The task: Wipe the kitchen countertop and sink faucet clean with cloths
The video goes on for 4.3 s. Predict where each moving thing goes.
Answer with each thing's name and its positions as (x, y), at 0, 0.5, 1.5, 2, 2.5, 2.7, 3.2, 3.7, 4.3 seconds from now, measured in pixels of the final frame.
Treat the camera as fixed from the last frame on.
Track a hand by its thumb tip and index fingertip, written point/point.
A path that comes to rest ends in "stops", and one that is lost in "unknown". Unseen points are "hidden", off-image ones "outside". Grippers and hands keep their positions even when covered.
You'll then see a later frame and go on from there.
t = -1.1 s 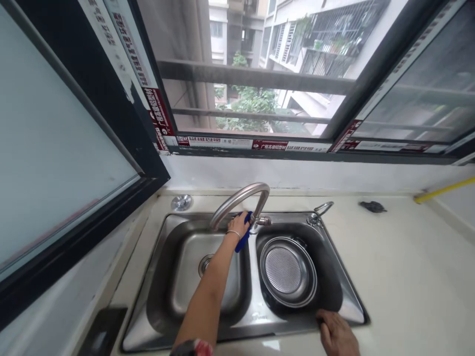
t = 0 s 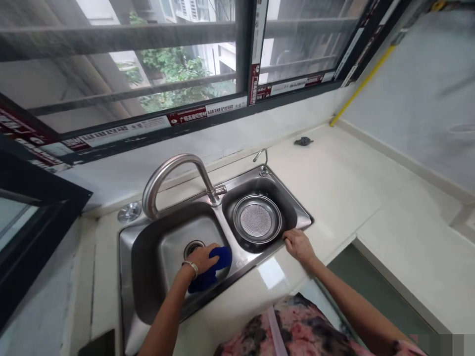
blue cleaning cloth: (212, 268) (241, 251) (232, 257) (217, 290) (209, 301) (216, 293) (262, 255) (264, 255) (278, 241)
left hand: (217, 257)/(221, 250) (241, 253)/(243, 242) (233, 256)/(237, 246) (220, 293)/(227, 280) (216, 299)/(220, 293) (229, 287)/(234, 280) (268, 254)/(270, 248) (268, 255)/(271, 247) (284, 241)/(283, 235)
right hand: (287, 239)/(284, 242) (288, 240)/(284, 242) (289, 240)/(285, 243) (287, 240)/(285, 243) (287, 239)/(286, 243) (287, 240)/(285, 243) (285, 239)/(284, 242) (303, 228)/(292, 227) (340, 249)/(334, 249)

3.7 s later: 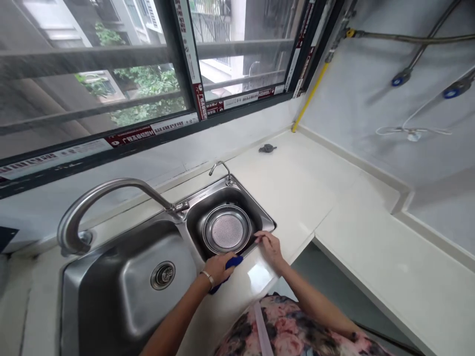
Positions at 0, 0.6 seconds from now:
blue cleaning cloth: (228, 269) (243, 251)
left hand: (232, 268)/(236, 258) (248, 251)/(249, 244)
right hand: (263, 236)/(255, 235) (298, 251)/(294, 252)

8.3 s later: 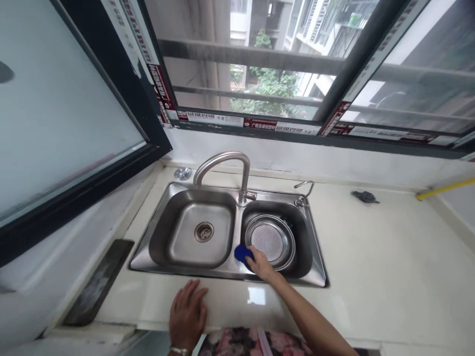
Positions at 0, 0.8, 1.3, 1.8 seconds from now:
blue cleaning cloth: (243, 255) (236, 253) (222, 251) (215, 252)
left hand: (200, 301)/(206, 289) (220, 251)/(217, 246) (203, 250)/(200, 238) (193, 259)/(194, 251)
right hand: (247, 257)/(246, 253) (248, 247)/(249, 244) (242, 247)/(243, 254) (234, 230)/(239, 242)

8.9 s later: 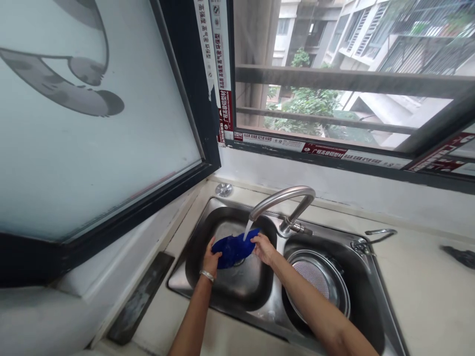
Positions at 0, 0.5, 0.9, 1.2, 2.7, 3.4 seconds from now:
blue cleaning cloth: (235, 248) (227, 250) (235, 242) (238, 238) (256, 254) (251, 246)
left hand: (221, 252)/(215, 237) (211, 250)/(206, 239) (217, 240)/(211, 229) (222, 233)/(212, 221) (233, 252)/(229, 231) unknown
right hand: (250, 241)/(254, 237) (243, 235)/(248, 235) (256, 230)/(260, 234) (260, 231)/(263, 233) (274, 245)/(274, 235) (246, 265)/(239, 246)

